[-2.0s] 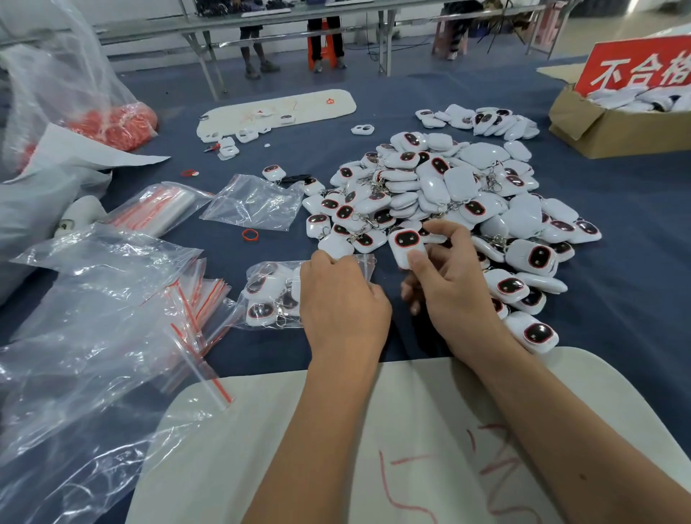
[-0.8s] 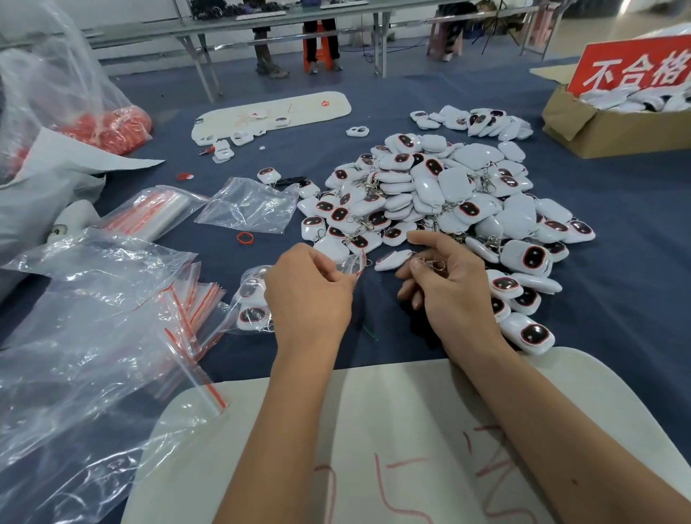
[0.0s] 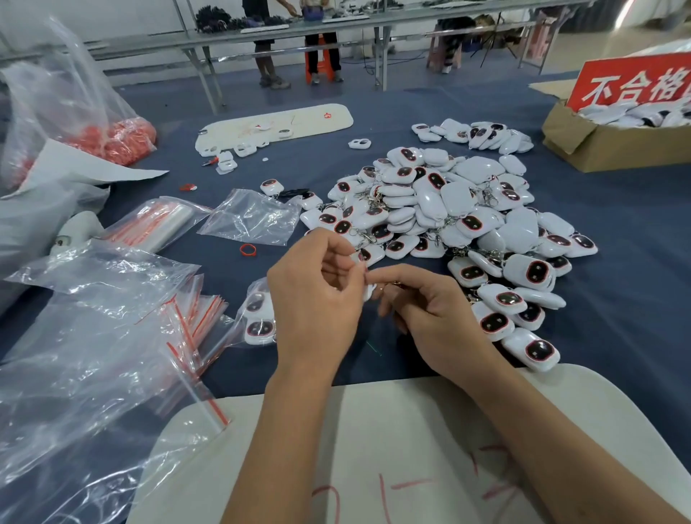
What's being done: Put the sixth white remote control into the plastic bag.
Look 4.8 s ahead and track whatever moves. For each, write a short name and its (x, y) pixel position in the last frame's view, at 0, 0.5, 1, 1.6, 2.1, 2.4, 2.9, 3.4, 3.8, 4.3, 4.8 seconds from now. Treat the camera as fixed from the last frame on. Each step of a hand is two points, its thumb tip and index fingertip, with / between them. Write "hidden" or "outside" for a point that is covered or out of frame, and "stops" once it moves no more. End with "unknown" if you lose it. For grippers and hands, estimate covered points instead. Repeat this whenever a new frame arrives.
white remote control keyfob: (468, 271) (468, 271) (468, 271) (448, 276) (434, 279) (410, 267) (397, 266) (390, 283) (388, 288) (392, 287) (394, 290)
clear zip bag of remotes: (261, 313) (272, 312) (285, 304) (309, 311) (276, 311) stops
left hand: (356, 265)/(354, 255) (364, 257)/(359, 253) (383, 269)/(381, 264) (410, 284)/(409, 274) (352, 314)/(377, 286) (389, 283)/(395, 261) (398, 280)/(392, 285) (382, 276)/(381, 288) (379, 275)/(387, 281) (384, 277)/(389, 275) (388, 276)/(391, 274)
right hand: (393, 290)/(366, 279) (377, 295)/(371, 282) (383, 318)/(373, 325) (434, 291)/(432, 270) (446, 292)/(429, 262) (402, 271)/(414, 256) (402, 267)/(391, 248) (403, 271)/(389, 258) (401, 272)/(386, 262) (401, 271)/(386, 266) (400, 272)/(388, 273)

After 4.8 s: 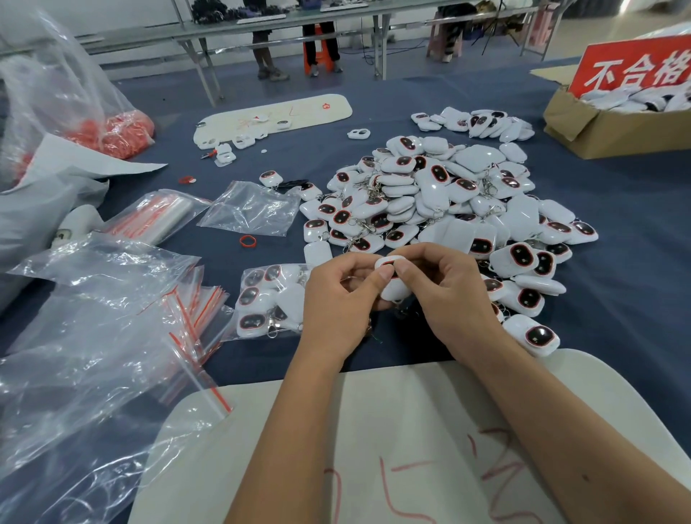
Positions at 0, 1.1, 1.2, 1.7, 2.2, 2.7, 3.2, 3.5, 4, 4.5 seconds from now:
white remote control keyfob: (393, 278) (386, 275) (388, 275) (391, 269) (398, 262) (390, 269) (380, 294) hidden hidden hidden
white remote control keyfob: hidden hidden hidden hidden hidden hidden hidden (450, 267) (438, 270) (404, 290)
left hand: (387, 265)/(390, 262) (385, 265)/(384, 266) (384, 267)/(384, 266) (381, 260)/(380, 260) (350, 275)/(347, 277) (342, 278)/(356, 282) (363, 278)/(369, 277) (362, 262)/(368, 261) (387, 272)/(392, 273) (360, 270)/(370, 267)
right hand: (399, 260)/(388, 262) (392, 279)/(380, 261) (393, 279)/(382, 260) (396, 272)/(388, 252) (405, 259)/(412, 249) (408, 255)/(402, 254) (390, 278)/(385, 281) (380, 293)/(360, 277) (452, 280)/(438, 258) (383, 288)/(400, 271)

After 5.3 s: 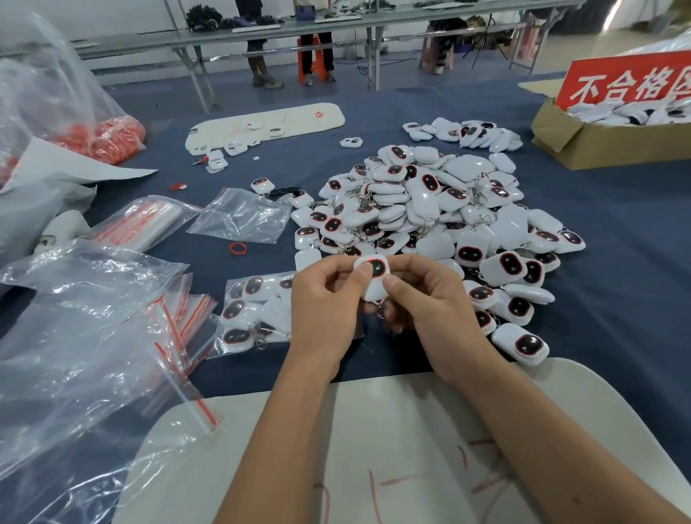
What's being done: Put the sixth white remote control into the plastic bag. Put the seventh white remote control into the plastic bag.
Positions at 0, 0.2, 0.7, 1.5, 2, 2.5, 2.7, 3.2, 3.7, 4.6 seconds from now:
white remote control keyfob: (373, 277) (373, 275) (386, 274) (380, 274) (383, 275) (399, 264) (395, 259) (377, 273) (372, 283) hidden
clear zip bag of remotes: (261, 312) (261, 312) (261, 312) (261, 312) (261, 312) (258, 314) (255, 314) (248, 315) (244, 315) (277, 321)
left hand: (364, 264)/(370, 263) (365, 263)/(371, 262) (378, 264)/(384, 259) (368, 269)/(375, 259) (369, 268)/(375, 259) (371, 284)/(341, 270) (332, 284)/(325, 273) (339, 263)/(316, 273) (334, 294)/(312, 273) (358, 255)/(362, 257)
right hand: (386, 276)/(374, 268) (387, 278)/(374, 267) (392, 267)/(384, 273) (381, 273)/(376, 273) (380, 280)/(374, 278) (397, 268)/(394, 277) (396, 261)/(388, 270) (380, 278)/(388, 260) (385, 280)/(380, 273) (370, 296)/(374, 324)

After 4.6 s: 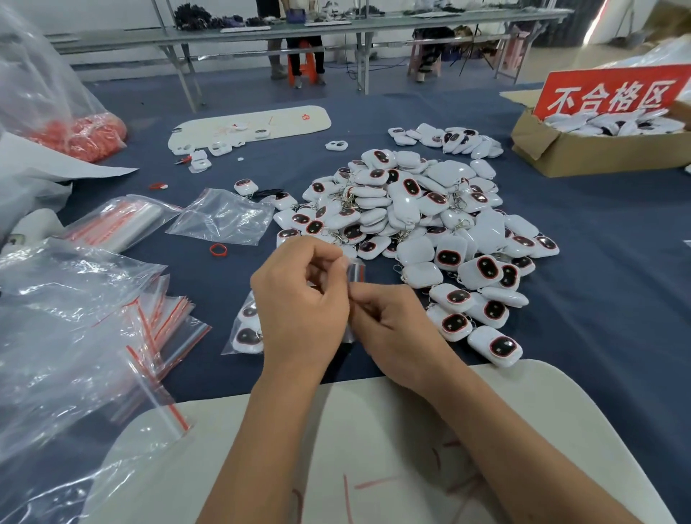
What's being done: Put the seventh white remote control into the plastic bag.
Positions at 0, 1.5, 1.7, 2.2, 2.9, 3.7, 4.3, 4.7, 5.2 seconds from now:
clear zip bag of remotes: (253, 324) (361, 351) (359, 340) (358, 356) (355, 355) (361, 361) (361, 370) (364, 357) (362, 358)
left hand: (337, 258)/(340, 260) (351, 265)/(366, 295) (342, 267)/(344, 298) (335, 271)/(343, 287) (321, 284)/(328, 280) (344, 287)/(345, 295) (347, 286)/(346, 293) (314, 291)/(304, 283) (313, 290)/(298, 284)
right hand: (349, 299)/(352, 327) (359, 269)/(367, 244) (378, 264)/(376, 256) (373, 279)/(377, 261) (377, 266)/(371, 276) (365, 272)/(360, 279) (359, 277)/(353, 285) (377, 268)/(372, 276) (359, 283)/(366, 266)

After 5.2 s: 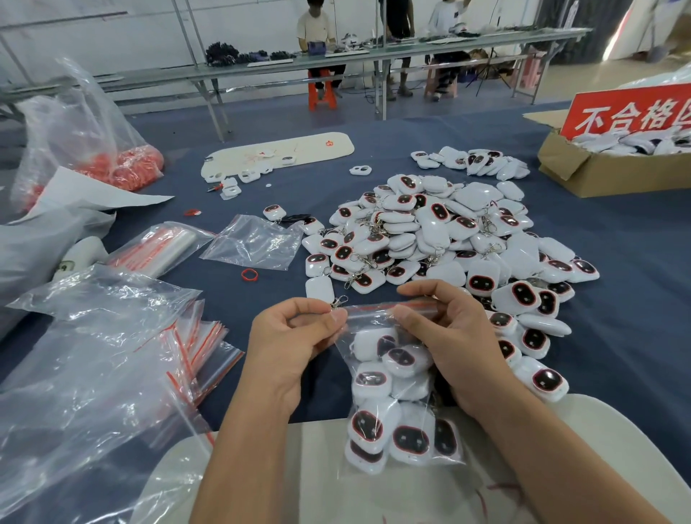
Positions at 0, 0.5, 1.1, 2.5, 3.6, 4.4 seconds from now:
clear zip bag of remotes: (397, 389) (398, 391) (398, 395) (400, 400) (398, 386) (364, 327)
left hand: (346, 318)/(329, 310) (358, 322)/(351, 301) (373, 323)/(360, 306) (385, 322)/(375, 311) (353, 323)/(349, 310) (292, 274)/(311, 288)
right hand: (391, 310)/(398, 294) (388, 315)/(394, 300) (385, 318)/(395, 307) (390, 314)/(403, 296) (408, 299)/(431, 301) (358, 323)/(373, 295)

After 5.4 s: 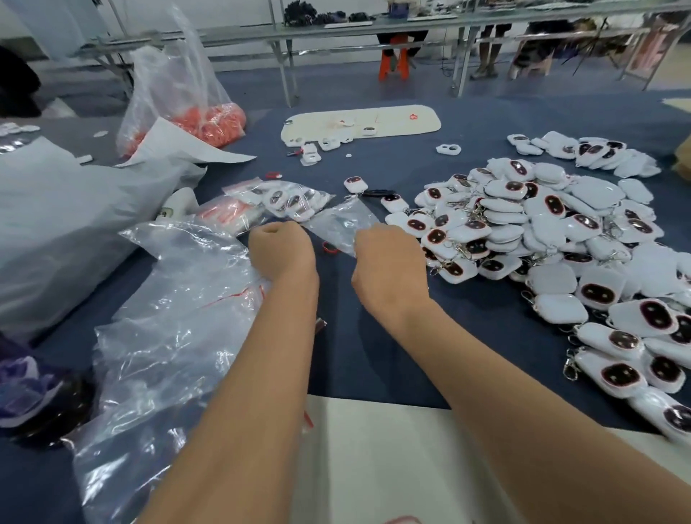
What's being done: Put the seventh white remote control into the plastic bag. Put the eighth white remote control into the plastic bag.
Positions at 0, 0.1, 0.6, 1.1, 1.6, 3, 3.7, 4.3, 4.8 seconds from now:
white remote control keyfob: (559, 309) (559, 309) hidden hidden hidden (523, 304) (485, 309) (484, 319) (481, 310)
empty clear zip bag: (343, 225) (343, 224) (476, 294) (469, 329) (480, 305) (434, 346) (449, 362) stops
left hand: (280, 237)/(285, 227) (291, 240)/(294, 234) (421, 268)/(428, 266) (349, 249)/(353, 279) (401, 258)/(404, 296) (492, 284)/(476, 317) (460, 284)/(475, 291) (468, 295)/(489, 306) (472, 323)/(477, 308)
right hand: (371, 258)/(364, 258) (387, 246)/(381, 249) (592, 261)/(507, 266) (543, 298)/(546, 305) (562, 299)/(559, 304) (557, 314)/(541, 300) (493, 322)/(497, 308) (483, 334)/(498, 313) (493, 322)/(492, 301)

